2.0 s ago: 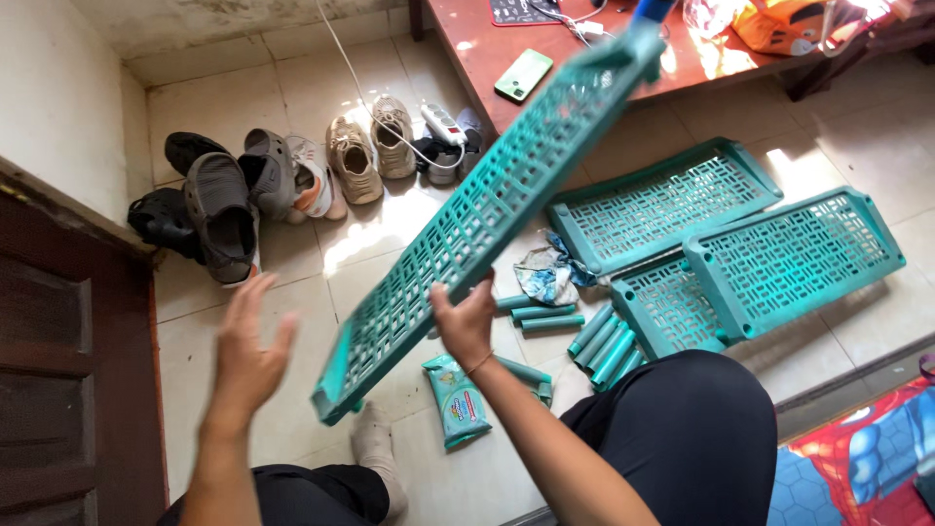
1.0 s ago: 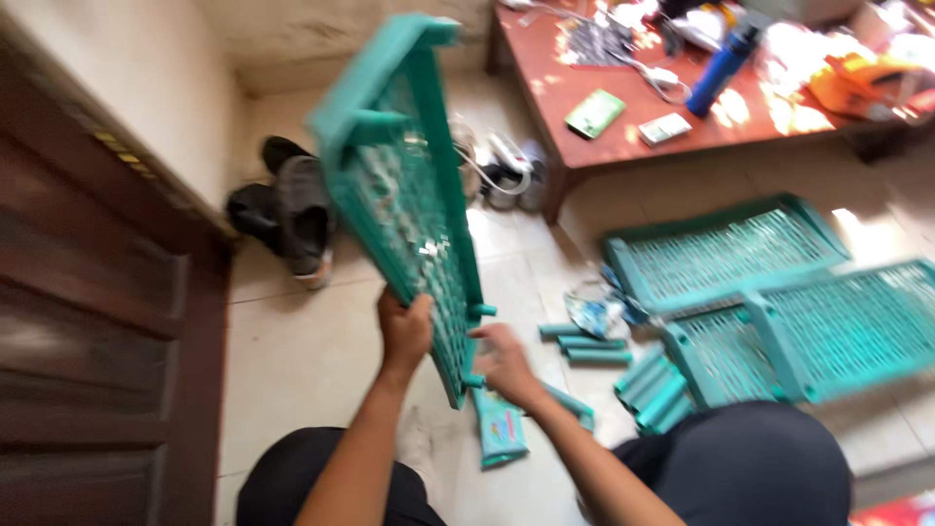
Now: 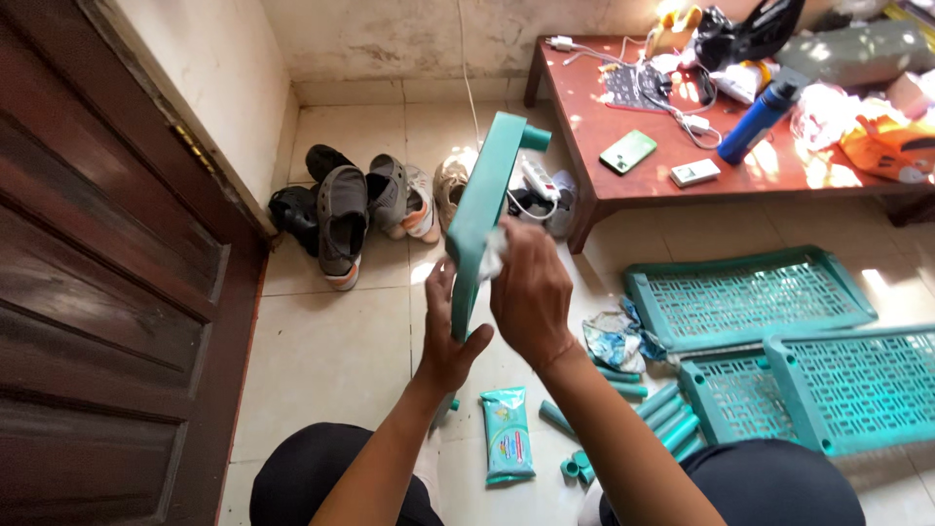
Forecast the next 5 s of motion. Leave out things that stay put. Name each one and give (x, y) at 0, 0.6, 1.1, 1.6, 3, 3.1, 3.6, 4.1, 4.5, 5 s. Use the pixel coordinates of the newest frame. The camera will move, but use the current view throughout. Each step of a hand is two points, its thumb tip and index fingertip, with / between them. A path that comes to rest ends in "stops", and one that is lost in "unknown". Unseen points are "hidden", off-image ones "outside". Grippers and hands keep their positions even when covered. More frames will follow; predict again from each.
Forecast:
teal plastic lattice shelf: (476, 241) (456, 255) (453, 252) (459, 268) (454, 274) (450, 276) (418, 271) (412, 277) (406, 273) (381, 254)
white wet wipe: (494, 251) (469, 233) (480, 244) (541, 229) (515, 135) (513, 130) (549, 300) (570, 315) (590, 330) (635, 370)
left hand: (492, 328)/(444, 259) (469, 319)/(458, 283) (467, 324)/(459, 284) (462, 324)/(459, 288) (432, 310)/(430, 321) (428, 307)/(425, 322) (353, 275)/(371, 263) (238, 257)/(282, 226) (236, 252)/(280, 219) (217, 286)/(247, 231)
right hand: (502, 248)/(504, 223) (487, 237)/(474, 243) (491, 240)/(484, 241) (577, 215)/(569, 221) (518, 136)/(532, 114) (513, 140)/(528, 133) (544, 306)/(542, 296) (574, 355)/(577, 341) (568, 383)/(575, 392) (580, 386)/(587, 398)

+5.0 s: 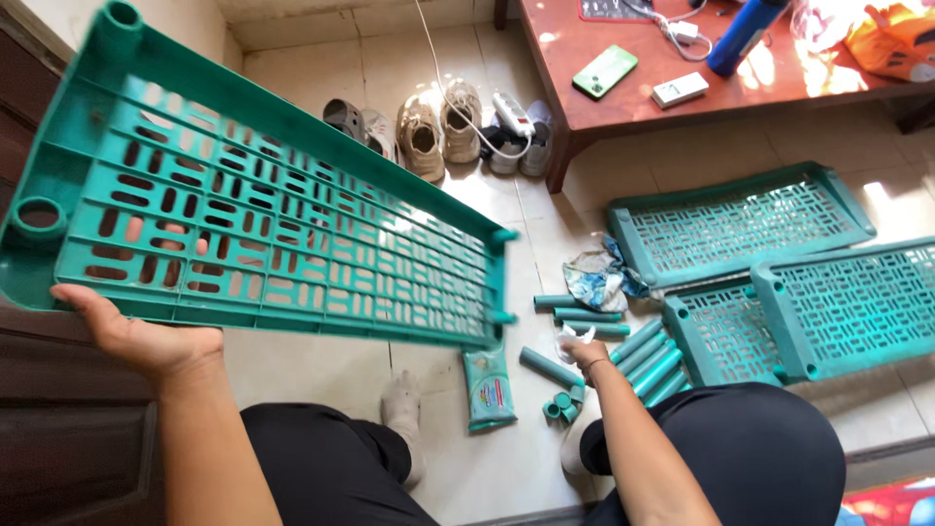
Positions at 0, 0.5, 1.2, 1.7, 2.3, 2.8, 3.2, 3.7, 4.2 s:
teal plastic lattice shelf: (285, 226) (338, 193) (466, 165) (486, 155) (479, 161) (476, 156) (478, 162) (474, 148) (471, 153)
white wet wipe: (576, 340) (582, 313) (638, 282) (646, 264) (631, 250) (631, 250) (631, 250) (629, 255) (635, 243)
small teal plastic cap: (552, 411) (552, 411) (552, 411) (552, 411) (544, 403) (534, 393) (571, 344) (596, 343) (607, 317)
left hand: (57, 292)/(98, 217) (267, 256)/(294, 241) (459, 195)/(460, 201) (496, 192)/(490, 174) (483, 195)/(435, 160) (478, 203)/(424, 161) (500, 210)/(417, 166) (491, 208)/(394, 163) (452, 203)/(367, 156)
right hand: (558, 335)/(566, 345) (560, 340)/(558, 339) (601, 341)/(610, 345) (607, 344)/(616, 347) (539, 394)/(546, 385) (533, 395)/(543, 383) (567, 334)/(576, 333) (587, 341)/(599, 337) (603, 308)/(614, 312)

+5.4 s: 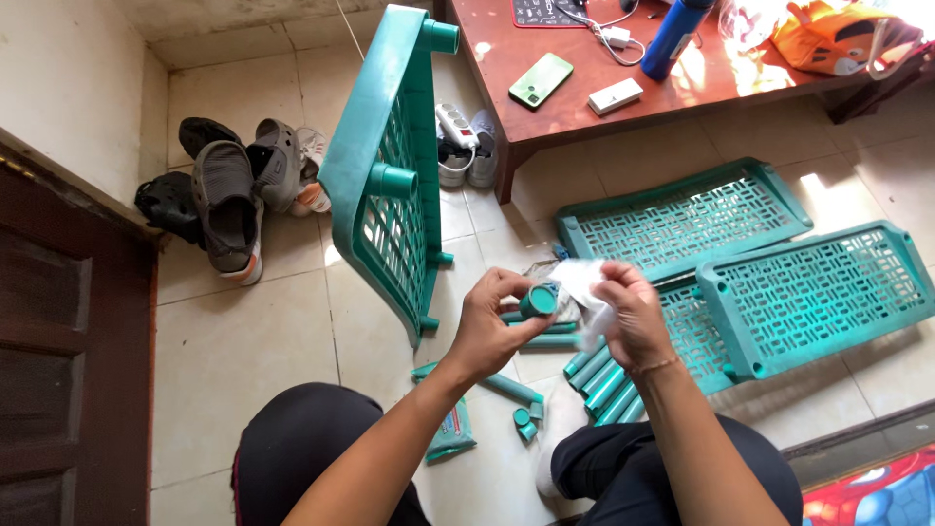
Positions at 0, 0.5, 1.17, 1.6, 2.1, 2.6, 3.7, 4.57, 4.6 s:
white wet wipe: (583, 292) (538, 236) (563, 257) (570, 264) (593, 243) (608, 233) (562, 229) (564, 253) (563, 252)
small teal plastic cap: (539, 301) hidden hidden (539, 299) (535, 285) (528, 278) hidden hidden hidden
left hand: (550, 317)/(542, 291) (526, 328)/(540, 321) (533, 351)/(548, 340) (540, 342)/(533, 277) (530, 321)/(514, 261) (506, 290)/(512, 286) (525, 314)/(531, 297) (527, 322)/(531, 307) (525, 323)/(531, 306)
right hand: (596, 282)/(598, 270) (540, 333)/(527, 300) (534, 321)/(542, 315) (566, 287)/(556, 274) (581, 268)/(563, 270) (614, 252)/(599, 256) (522, 317)/(536, 280) (529, 314)/(542, 253) (528, 314)/(540, 254)

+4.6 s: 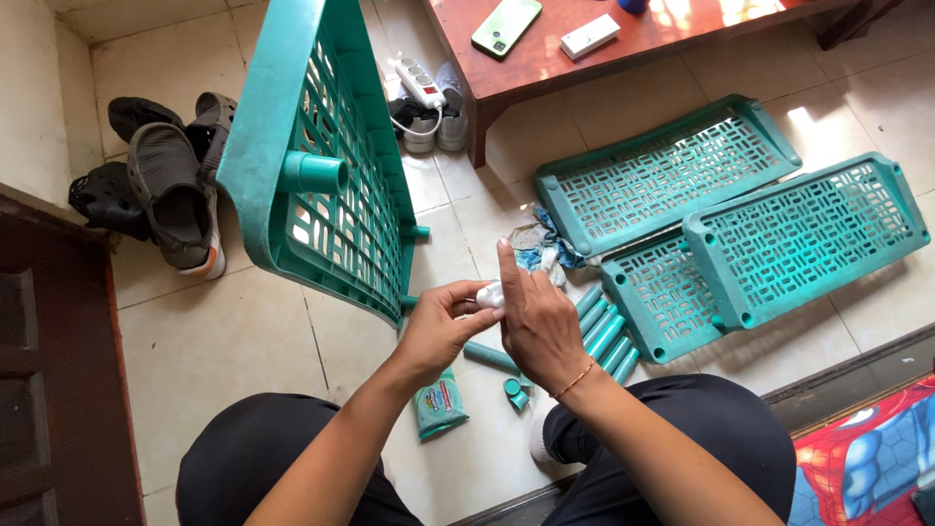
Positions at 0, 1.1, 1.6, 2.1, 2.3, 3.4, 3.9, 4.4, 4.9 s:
white wet wipe: (491, 295) (491, 299) (492, 322) (490, 313) (495, 308) (485, 296) (471, 298) (442, 307) (461, 307)
small teal plastic cap: hidden hidden (528, 340) (512, 334) (510, 331) (505, 314) (499, 308) (503, 293) (495, 287)
left hand: (497, 314)/(502, 294) (501, 319)/(503, 308) (499, 344)/(492, 313) (513, 347)/(499, 299) (513, 350)/(503, 302) (503, 325)/(506, 294) (503, 319)/(504, 292) (496, 306)/(495, 281) (496, 303)/(491, 277)
right hand: (499, 304)/(506, 241) (495, 327)/(522, 235) (513, 322)/(477, 266) (507, 287)/(479, 270) (507, 292)/(489, 263) (506, 304)/(509, 298) (508, 306)/(512, 300) (515, 308)/(514, 303) (517, 294)/(517, 296)

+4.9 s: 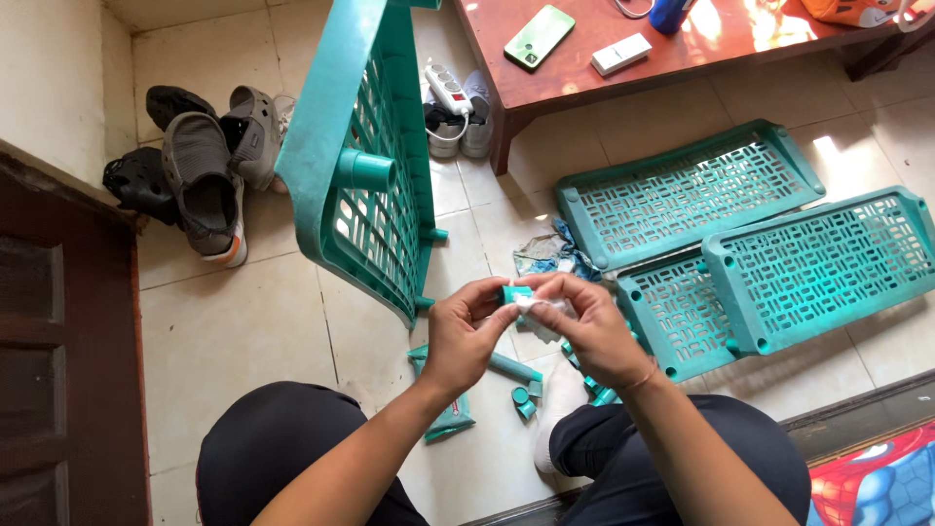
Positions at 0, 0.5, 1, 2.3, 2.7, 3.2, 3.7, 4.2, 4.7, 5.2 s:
white wet wipe: (544, 314) (560, 295) (550, 297) hidden hidden (567, 340) (539, 355) stops
small teal plastic cap: (517, 295) (530, 300) (530, 315) (527, 313) (585, 336) (633, 355) (633, 355) (613, 335) (583, 306) (533, 257)
left hand: (520, 310)/(517, 285) (526, 316)/(525, 286) (529, 335)/(520, 287) (522, 342)/(529, 340) (502, 331)/(493, 326) (500, 337)/(489, 324) (494, 313)/(482, 293) (490, 294)/(481, 264) (497, 306)/(475, 295) (377, 217)/(281, 148)
right hand: (543, 304)/(542, 305) (564, 286)/(559, 289) (555, 285)/(549, 287) (532, 300)/(542, 317) (588, 329)/(591, 321) (563, 328)/(571, 328) (631, 355)/(647, 343) (641, 349)/(646, 344) (585, 294)/(600, 301) (537, 284)/(520, 246)

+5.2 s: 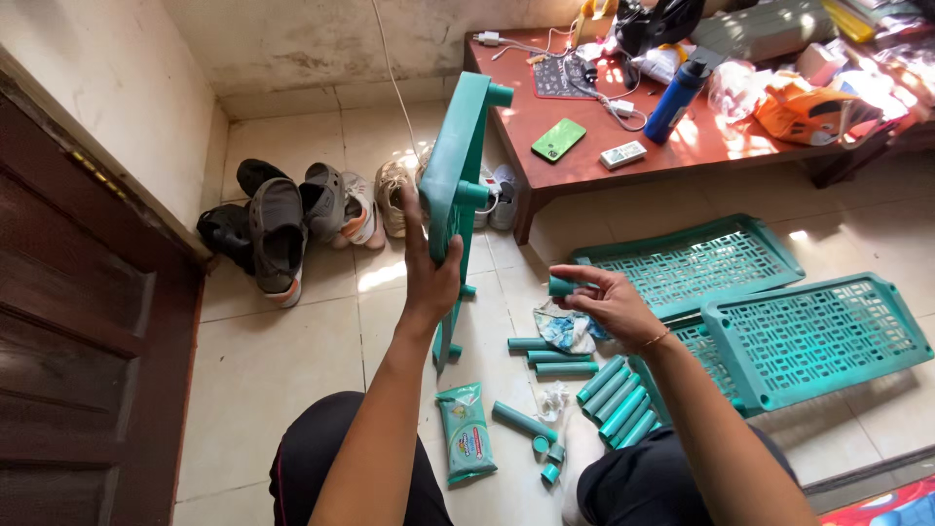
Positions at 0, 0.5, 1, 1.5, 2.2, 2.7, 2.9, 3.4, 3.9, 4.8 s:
teal plastic lattice shelf: (453, 212) (478, 246) (498, 251) (490, 243) (483, 245) (487, 246) (487, 244) (488, 244) (490, 246) (497, 247)
small teal plastic cap: (562, 283) (566, 267) (564, 264) (562, 268) (554, 271) (548, 272) stops
left hand: (457, 235)/(405, 181) (484, 312)/(443, 247) (493, 324)/(487, 267) (500, 301)/(486, 250) (499, 305)/(479, 255) (500, 306)/(482, 256) (500, 306)/(482, 257) (503, 306)/(484, 259) (509, 309)/(485, 263) (518, 314)/(500, 266)
right hand: (567, 300)/(553, 272) (587, 281)/(568, 246) (581, 280)/(578, 245) (564, 289)/(568, 255) (553, 289)/(561, 253) (541, 310)/(560, 247) (544, 297)/(551, 254) (549, 301)/(558, 249) (541, 288)/(544, 265) (562, 259)/(550, 268)

